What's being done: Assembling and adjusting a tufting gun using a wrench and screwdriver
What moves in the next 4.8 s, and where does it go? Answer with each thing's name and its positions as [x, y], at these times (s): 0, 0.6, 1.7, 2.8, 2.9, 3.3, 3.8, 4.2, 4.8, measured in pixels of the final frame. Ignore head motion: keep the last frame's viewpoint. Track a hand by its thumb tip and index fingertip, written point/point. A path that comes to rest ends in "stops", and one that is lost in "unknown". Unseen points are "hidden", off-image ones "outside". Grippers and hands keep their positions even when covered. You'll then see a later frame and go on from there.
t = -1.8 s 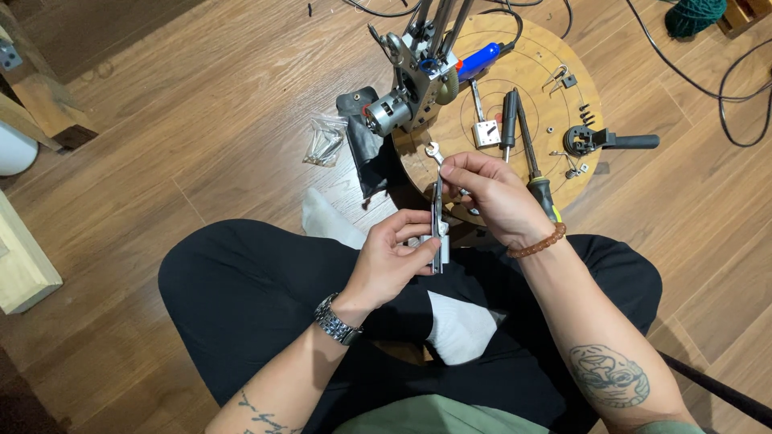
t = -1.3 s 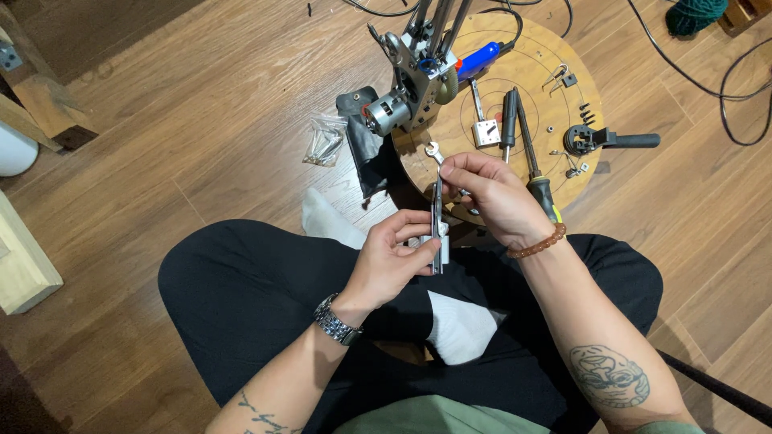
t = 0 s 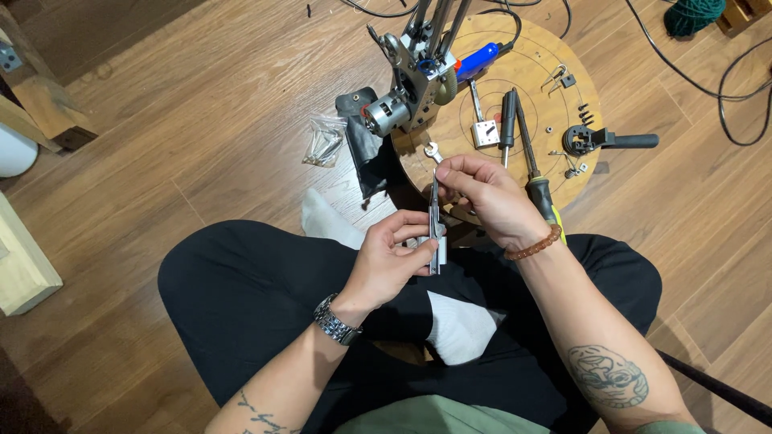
right hand: [439, 174]/[434, 177] [427, 179]/[425, 174] [425, 178]/[424, 172] [426, 180]/[425, 176] [425, 180]/[424, 175] [426, 182]/[425, 177] [427, 181]/[426, 176] [424, 180]/[425, 176] [438, 170]/[431, 172]

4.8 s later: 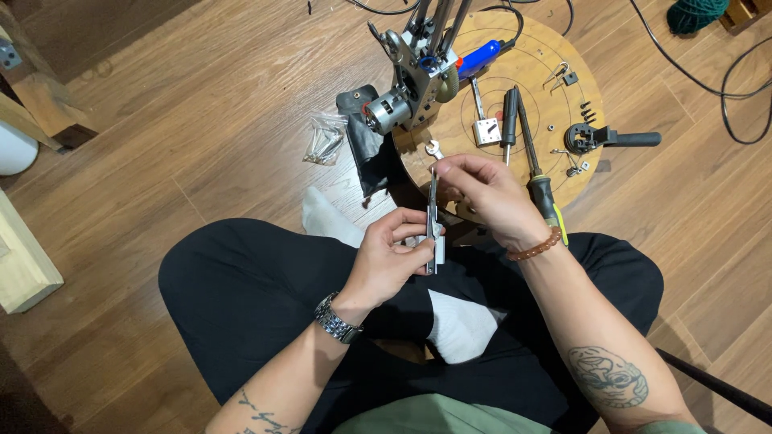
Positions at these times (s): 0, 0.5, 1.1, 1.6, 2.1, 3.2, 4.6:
right hand: [439, 168]/[432, 171] [457, 174]/[451, 171] [440, 183]/[436, 177] [444, 181]/[436, 179] [442, 184]/[438, 180] stops

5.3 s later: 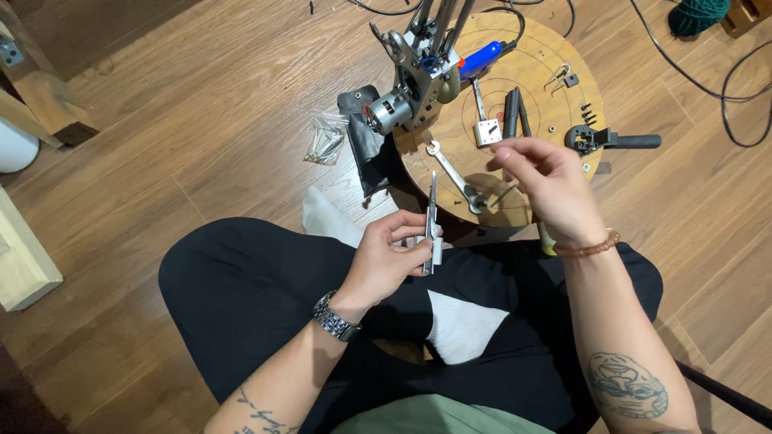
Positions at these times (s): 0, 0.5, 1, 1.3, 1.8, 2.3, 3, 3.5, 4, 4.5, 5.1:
silver metal scissor mechanism: [432, 229] [419, 219] [416, 215] stops
tiny dark screw: [457, 203] [446, 219] [434, 236] [426, 247] hidden hidden hidden hidden hidden hidden hidden
left hand: [431, 246]/[433, 221] [422, 231]/[420, 211] [418, 228]/[416, 208] stops
right hand: [494, 154]/[490, 148] [457, 207]/[457, 200] [440, 237]/[438, 225] [431, 252]/[427, 244] [426, 256]/[424, 252] [425, 258]/[422, 253] [422, 259]/[421, 251] [421, 260]/[421, 253] [420, 262]/[420, 254] [420, 264]/[419, 256] [508, 153]/[516, 144]

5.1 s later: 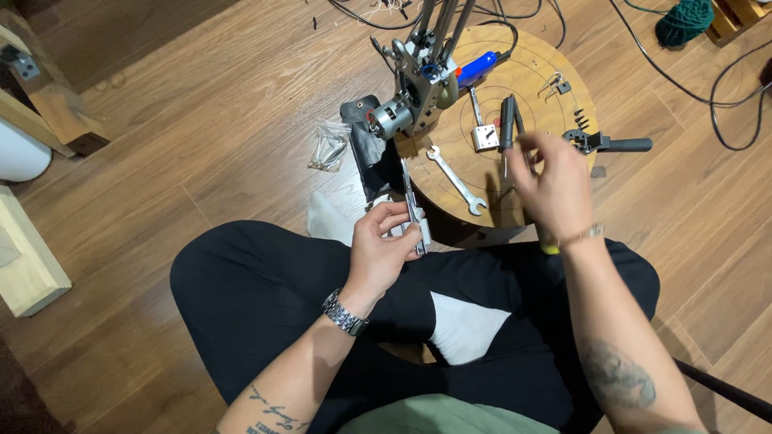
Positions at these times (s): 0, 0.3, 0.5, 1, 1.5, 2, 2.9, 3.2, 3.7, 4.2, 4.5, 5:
small black-handled screwdriver: [507, 127] [506, 121] [510, 122] [473, 234] [450, 239] [439, 245] [433, 254] stops
right hand: [505, 154]/[513, 145] [503, 126]/[516, 118] [505, 126]/[522, 112] [464, 243]/[471, 211] [437, 249]/[439, 222] [439, 254]/[433, 224] [432, 265]/[419, 249] stops

